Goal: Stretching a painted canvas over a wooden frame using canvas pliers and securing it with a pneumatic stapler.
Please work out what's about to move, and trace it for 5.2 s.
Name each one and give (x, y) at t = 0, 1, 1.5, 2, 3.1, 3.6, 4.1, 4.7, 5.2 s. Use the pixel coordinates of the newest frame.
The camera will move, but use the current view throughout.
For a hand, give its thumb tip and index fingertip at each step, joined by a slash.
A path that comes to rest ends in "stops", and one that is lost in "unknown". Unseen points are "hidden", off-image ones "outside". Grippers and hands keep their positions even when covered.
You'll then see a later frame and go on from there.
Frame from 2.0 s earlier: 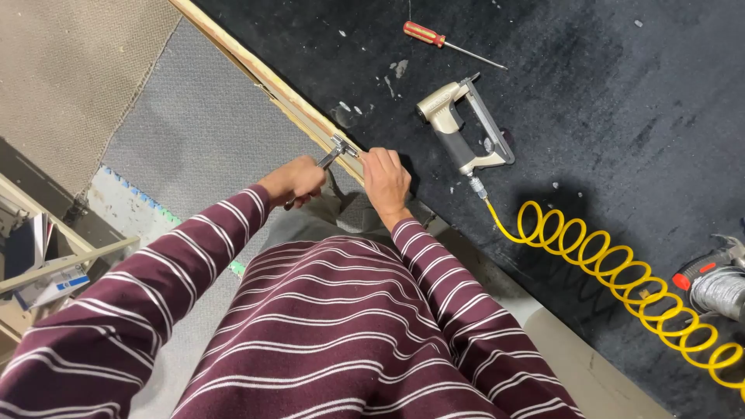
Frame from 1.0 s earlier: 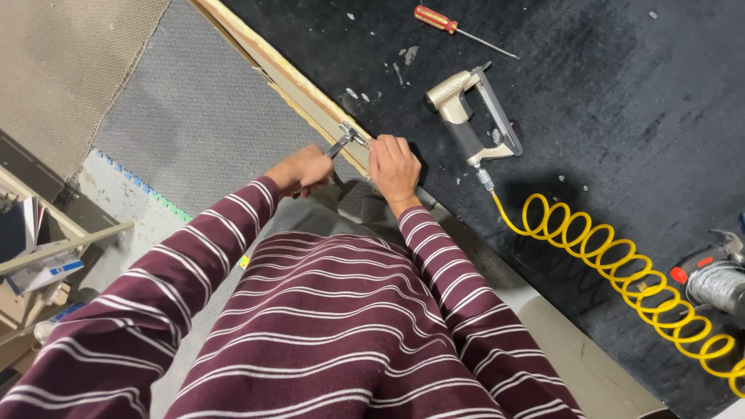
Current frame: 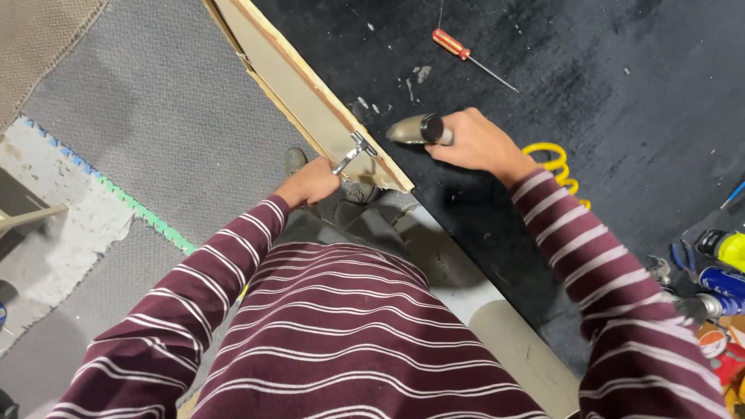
painted canvas on wooden frame: (305, 95) (294, 92) (301, 93) (279, 109) (290, 111) (294, 96) (299, 99) (301, 91) (297, 88)
metal canvas pliers: (348, 158) (350, 157) (351, 160) (300, 204) (311, 187) (348, 174) (358, 179) stops
pneumatic stapler with yellow coiled hose: (424, 130) (395, 121) (393, 118) (469, 116) (479, 134) stops
left hand: (337, 179)/(333, 189) (347, 181)/(339, 186) (341, 181)/(336, 188) (285, 234)/(287, 238) (296, 213)/(298, 213) (332, 206)/(332, 205) (349, 203)/(347, 203) stops
right hand: (432, 146)/(448, 152) (410, 132)/(417, 126) (406, 129)/(418, 124) (455, 139)/(466, 102) (359, 204)/(370, 191) (388, 180)/(389, 184) (386, 179)/(390, 185) (389, 176)/(396, 181) (414, 171)/(414, 168)

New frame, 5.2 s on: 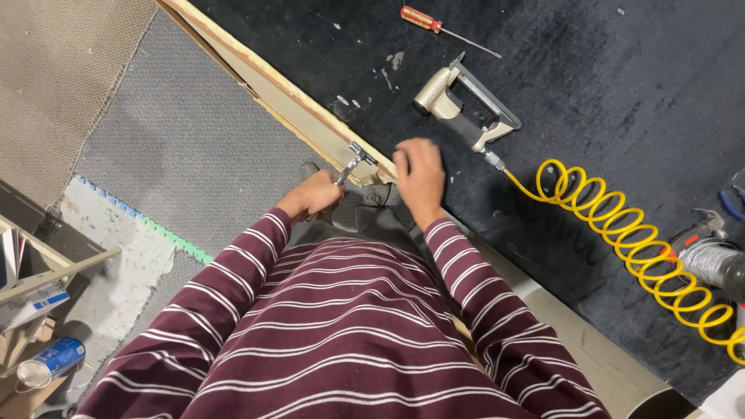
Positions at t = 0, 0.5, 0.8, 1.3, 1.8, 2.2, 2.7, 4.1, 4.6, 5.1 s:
painted canvas on wooden frame: (275, 93) (279, 98) (283, 104) (280, 99) (279, 94) (281, 97) (280, 96) (278, 101) (282, 101) (282, 107)
metal canvas pliers: (348, 169) (351, 168) (353, 165) (355, 165) (350, 172) (354, 178) (359, 178) stops
pneumatic stapler with yellow coiled hose: (464, 105) (446, 104) (406, 139) (394, 136) (425, 121) (488, 125) (488, 125) (488, 125) (484, 122) (418, 155)
left hand: (343, 193)/(339, 200) (340, 201)/(338, 198) (344, 189)/(347, 197) (343, 190)/(346, 198) (341, 203)/(342, 207) (351, 211)/(352, 206) (355, 207)/(356, 204) (351, 210)/(352, 207) (358, 211)/(359, 209) (357, 205)/(359, 205)
right hand: (398, 151)/(398, 149) (435, 131)/(444, 103) (403, 154)/(424, 155) (394, 155)/(417, 154) (422, 141)/(430, 121) (440, 149)/(458, 123) (387, 174)/(396, 165) (382, 171)/(386, 173) (468, 151)/(485, 113) (425, 173)/(434, 169)

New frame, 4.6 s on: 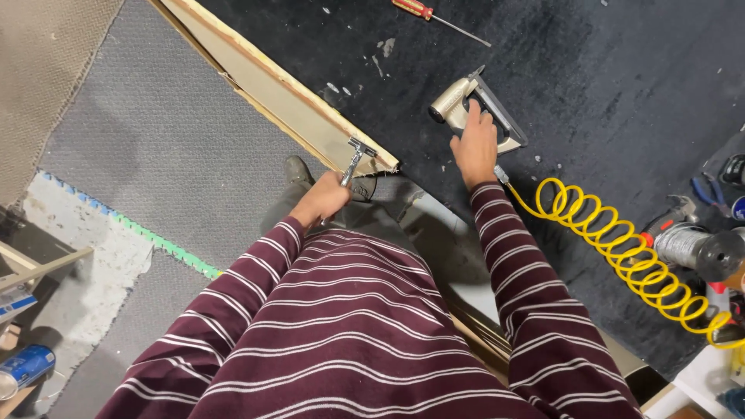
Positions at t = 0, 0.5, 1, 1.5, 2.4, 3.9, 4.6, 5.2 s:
painted canvas on wooden frame: (270, 87) (270, 93) (265, 89) (262, 89) (230, 121) (148, 193) (150, 173) (108, 134)
metal canvas pliers: (350, 169) (351, 169) (350, 168) (353, 166) (287, 247) (45, 272) (13, 233) outside
pneumatic stapler with yellow coiled hose: (475, 111) (413, 142) (404, 142) (394, 133) (477, 95) (476, 106) stops
left hand: (350, 201)/(350, 200) (349, 195)/(351, 195) (348, 194)/(346, 194) (351, 194)/(348, 192) (281, 276)/(290, 274) (106, 268)/(57, 250) (49, 231)/(44, 245) outside
right hand: (459, 139)/(475, 102) (418, 160)/(427, 156) (413, 159)/(425, 159) (404, 148)/(418, 152) (461, 121)/(474, 81) (240, 240)/(237, 247) (260, 218)/(241, 232) (267, 172)/(265, 178)

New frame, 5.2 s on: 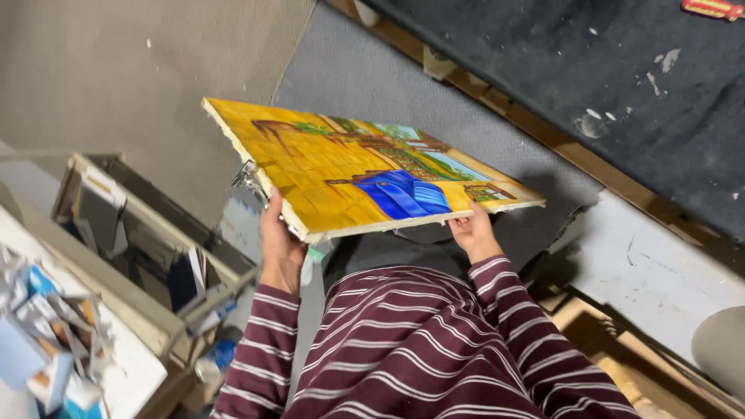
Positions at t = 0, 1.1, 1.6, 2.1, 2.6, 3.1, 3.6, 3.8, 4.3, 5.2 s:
painted canvas on wooden frame: (361, 172) (306, 108) outside outside hidden hidden hidden hidden hidden hidden
metal canvas pliers: (253, 186) outside outside outside outside outside hidden hidden hidden hidden
left hand: (275, 172)/(271, 190) outside outside outside outside outside unknown
right hand: (473, 197)/(462, 202) (534, 237)/(532, 216) unknown

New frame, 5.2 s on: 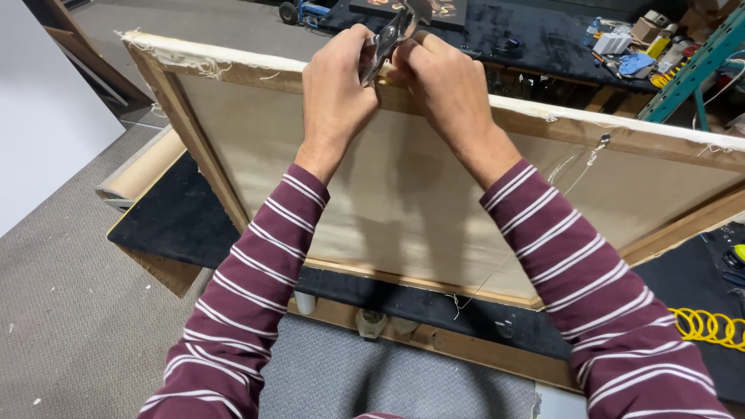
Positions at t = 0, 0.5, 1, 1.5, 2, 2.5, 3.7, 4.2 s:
painted canvas on wooden frame: (402, 186) (401, 187) (408, 179) (411, 183) (415, 186) (417, 187) (425, 195) (469, 197)
metal canvas pliers: (387, 42) (380, 44) (374, 53) (378, 56) (373, 59) (377, 59) (342, 136) (394, 156)
left hand: (357, 76)/(363, 63) (346, 83)/(360, 64) (347, 85)/(359, 70) (347, 91)/(360, 71) (343, 100)/(352, 78) (344, 98)/(353, 82) (368, 177)/(367, 154) (413, 187)/(410, 178)
right hand: (394, 69)/(410, 66) (427, 82)/(433, 81) (459, 87)/(453, 94) (490, 107)/(501, 110) (492, 100)/(504, 104) (472, 111)/(491, 110) (461, 91)/(475, 100) (462, 100)/(471, 116)

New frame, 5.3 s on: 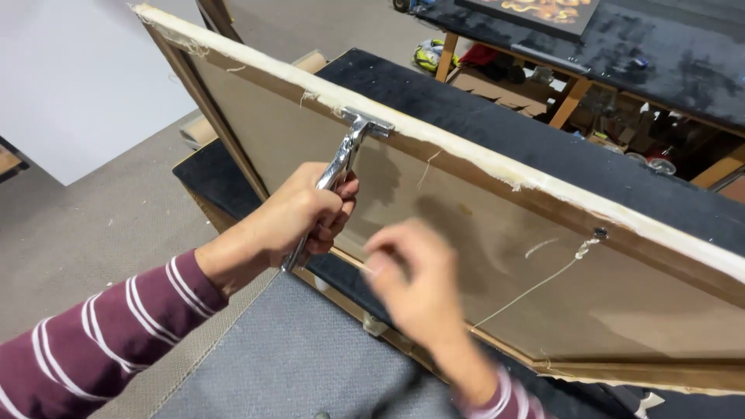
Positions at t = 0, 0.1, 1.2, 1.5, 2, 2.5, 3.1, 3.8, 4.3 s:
painted canvas on wooden frame: (419, 227) (418, 226) (409, 219) (409, 225) (414, 228) (403, 216) (396, 219) (410, 224) (439, 228)
metal canvas pliers: (338, 172) (336, 173) (326, 172) (316, 164) (316, 155) (340, 173) (303, 149) (331, 170) (322, 190)
left hand: (333, 219)/(348, 200) (332, 220)/(347, 201) (309, 232)/(316, 218) (302, 219)/(331, 211) (293, 224)/(305, 206) (326, 237)/(321, 233) (291, 194)/(328, 196) (320, 240)/(312, 218) (319, 267)/(300, 249)
right hand: (360, 263)/(359, 248) (322, 297)/(326, 269) (405, 152)/(419, 113) (429, 114)/(428, 129) (427, 109)/(429, 140) (416, 110)/(426, 137) (417, 103)/(429, 127) (428, 111)/(427, 137) (621, 416)/outside

